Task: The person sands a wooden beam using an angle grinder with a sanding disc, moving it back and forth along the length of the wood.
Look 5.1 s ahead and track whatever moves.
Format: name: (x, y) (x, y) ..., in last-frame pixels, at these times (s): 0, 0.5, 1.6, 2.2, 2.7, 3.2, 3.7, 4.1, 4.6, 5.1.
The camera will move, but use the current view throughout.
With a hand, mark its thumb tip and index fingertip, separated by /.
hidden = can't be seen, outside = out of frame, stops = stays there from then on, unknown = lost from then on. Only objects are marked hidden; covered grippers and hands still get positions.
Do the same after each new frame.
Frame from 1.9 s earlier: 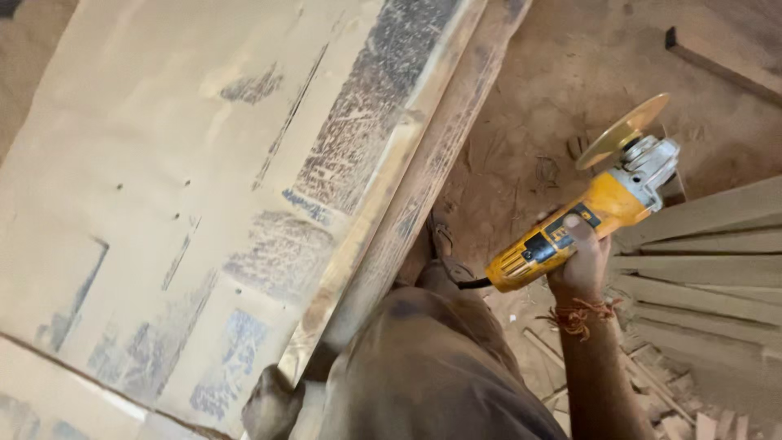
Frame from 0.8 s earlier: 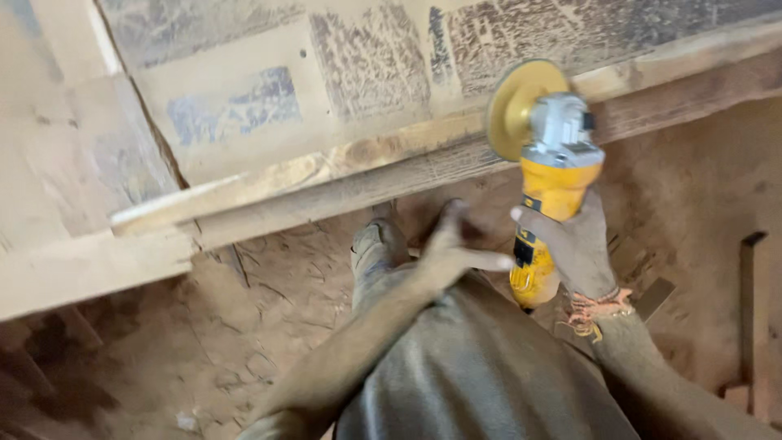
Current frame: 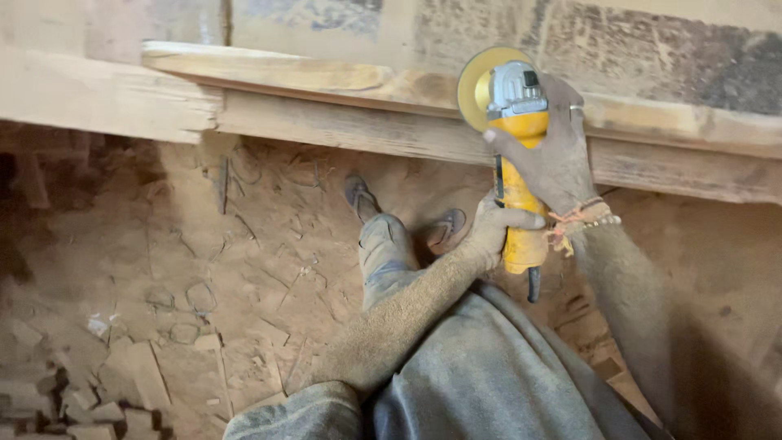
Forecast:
yellow angle grinder with sanding disc: (519, 153) (407, 158) (197, 139) (273, 153) (395, 175) (502, 191) (596, 209) (624, 213) (457, 186) (504, 196)
left hand: (535, 220)/(536, 194) (441, 217)/(444, 196) (259, 171)/(261, 148) (328, 199)/(329, 178) (432, 233)/(435, 213) (526, 254)/(529, 231) (609, 273)/(611, 258) (635, 279)/(636, 265) (485, 243)/(485, 221) (525, 256)/(527, 236)
right hand: (492, 139)/(545, 78) (376, 118)/(390, 70) (127, 119)/(103, 68) (213, 121)/(207, 72) (357, 135)/(372, 83) (485, 142)/(508, 99) (590, 156)/(620, 116) (620, 157)/(654, 119) (424, 142)/(442, 90) (481, 144)/(503, 100)

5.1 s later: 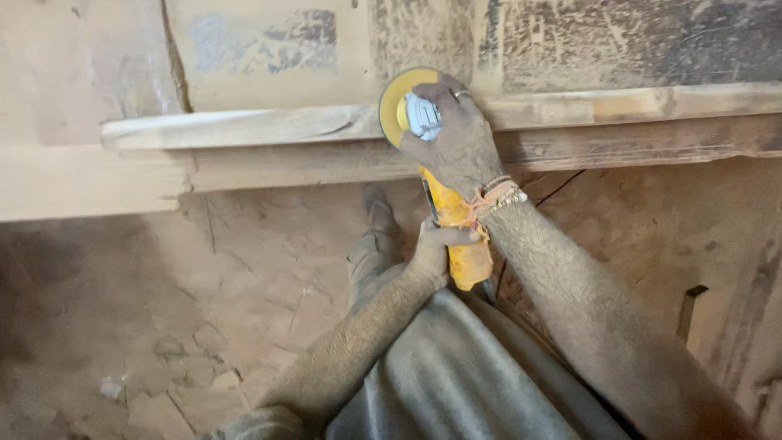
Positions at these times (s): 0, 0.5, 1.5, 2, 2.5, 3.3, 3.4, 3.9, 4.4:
yellow angle grinder with sanding disc: (440, 183) (484, 184) (635, 192) (720, 191) (695, 178) (512, 176) (499, 178) (640, 180) (777, 289)
long pale wooden beam: (507, 112) (507, 112) (507, 112) (507, 112) (507, 112) (507, 112) (507, 112) (507, 112) (539, 100)
left hand: (470, 237)/(471, 217) (510, 237)/(510, 217) (647, 249)/(644, 232) (721, 251)/(716, 237) (698, 242)/(696, 226) (544, 232)/(543, 212) (531, 237)/(529, 217) (607, 277)/(593, 233) (533, 153)/(538, 79)
right hand: (407, 137)/(420, 93) (458, 138)/(473, 93) (628, 139)/(661, 98) (723, 136)/(757, 102) (694, 127)/(726, 92) (486, 130)/(505, 81) (466, 140)/(493, 81) (612, 198)/(624, 175) (766, 287)/(759, 270)

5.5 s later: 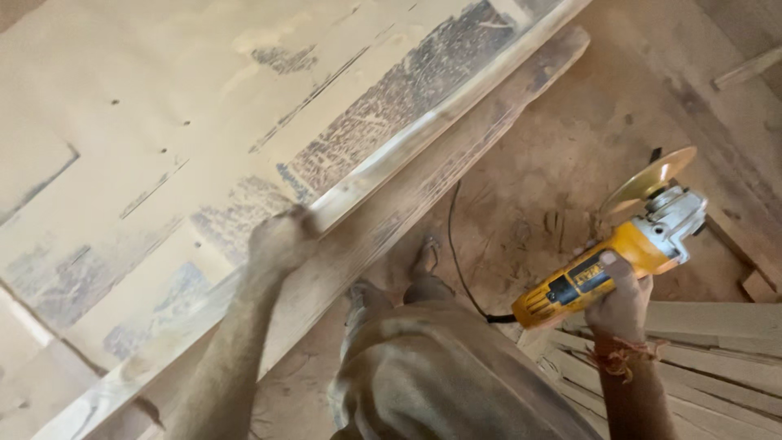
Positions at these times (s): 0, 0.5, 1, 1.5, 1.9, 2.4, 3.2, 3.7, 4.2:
yellow angle grinder with sanding disc: (617, 257) (598, 252) (501, 258) (475, 229) (422, 285) (329, 383) (443, 283) (488, 246) (339, 371)
long pale wooden beam: (336, 202) (368, 222) (376, 219) stops
left hand: (312, 240)/(305, 216) (203, 368)/(194, 339) (515, 332)/(484, 282) (531, 265)/(512, 241) (477, 315)/(467, 295) (376, 384)/(366, 359) (495, 306)/(489, 288) (535, 276)/(531, 263) (385, 375)/(380, 354)
right hand: (609, 261)/(609, 244) (583, 254)/(585, 231) (482, 276)/(490, 237) (456, 261)/(471, 200) (395, 293)/(396, 238) (278, 387)/(255, 349) (404, 273)/(393, 240) (449, 227)/(447, 197) (290, 385)/(271, 346)

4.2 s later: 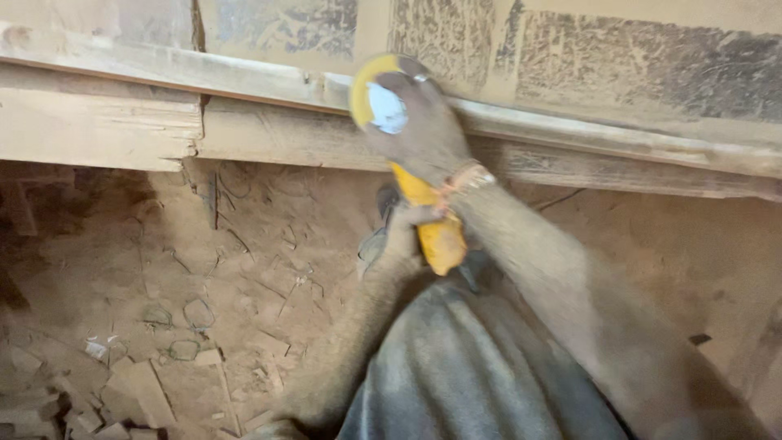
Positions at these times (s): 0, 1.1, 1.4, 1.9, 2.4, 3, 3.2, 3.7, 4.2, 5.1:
yellow angle grinder with sanding disc: (411, 171) (595, 197) (669, 229) (772, 251) (649, 248) (704, 234) (755, 237) outside outside outside
left hand: (440, 215)/(444, 198) (590, 248)/(592, 238) (662, 275)/(659, 270) (767, 303)/(758, 297) (655, 301)/(653, 281) (712, 299)/(712, 280) (762, 304)/(764, 287) outside outside outside
right hand: (370, 133)/(387, 83) (602, 149)/(637, 110) (687, 177)/(726, 144) outside (638, 207)/(684, 162) (704, 210)/(746, 165) (761, 209)/outside outside (778, 196)/outside outside

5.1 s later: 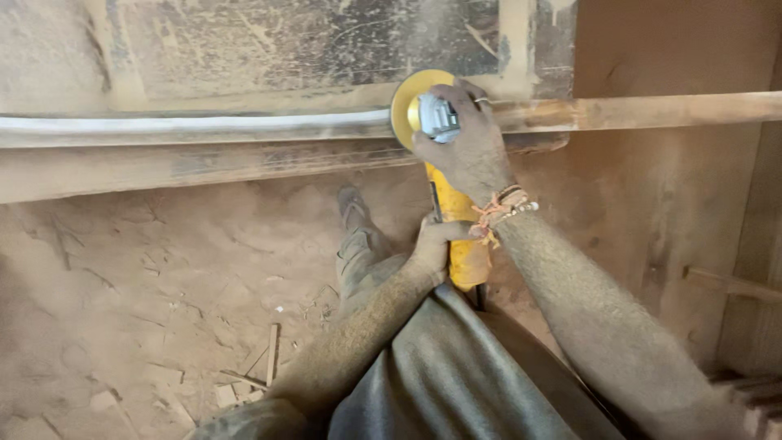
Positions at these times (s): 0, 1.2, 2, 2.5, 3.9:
yellow angle grinder with sanding disc: (447, 181) (557, 163) (497, 182) (588, 177) (553, 165)
left hand: (477, 234)/(478, 219) (577, 216)/(577, 203) (523, 230)/(525, 212) (608, 228)/(611, 218) (574, 214)/(577, 201)
right hand: (419, 139)/(436, 93) (540, 114)/(567, 73) (469, 153)/(507, 97) (574, 138)/(607, 100) (530, 126)/(562, 73)

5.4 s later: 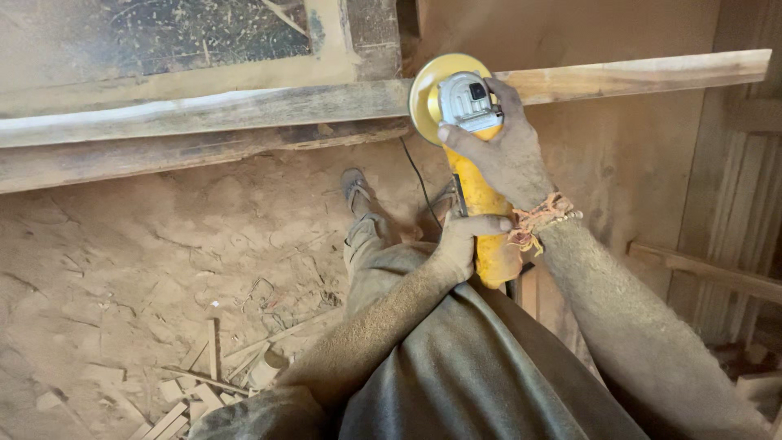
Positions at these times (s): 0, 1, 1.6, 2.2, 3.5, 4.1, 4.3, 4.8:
yellow angle grinder with sanding disc: (474, 169) (437, 168) (499, 170) (583, 161) (539, 171) (605, 172) (612, 170) (650, 169)
left hand: (502, 225)/(504, 206) (467, 221)/(469, 205) (520, 227)/(523, 212) (595, 218)/(592, 205) (553, 224)/(555, 211) (618, 228)/(615, 211) (624, 224)/(624, 209) (659, 225)/(655, 213)
right hand: (446, 134)/(488, 84) (406, 137)/(447, 83) (472, 133)/(518, 83) (580, 115)/(625, 76) (526, 126)/(561, 79) (602, 124)/(643, 81) (605, 123)/(647, 81) (649, 119)/(683, 84)

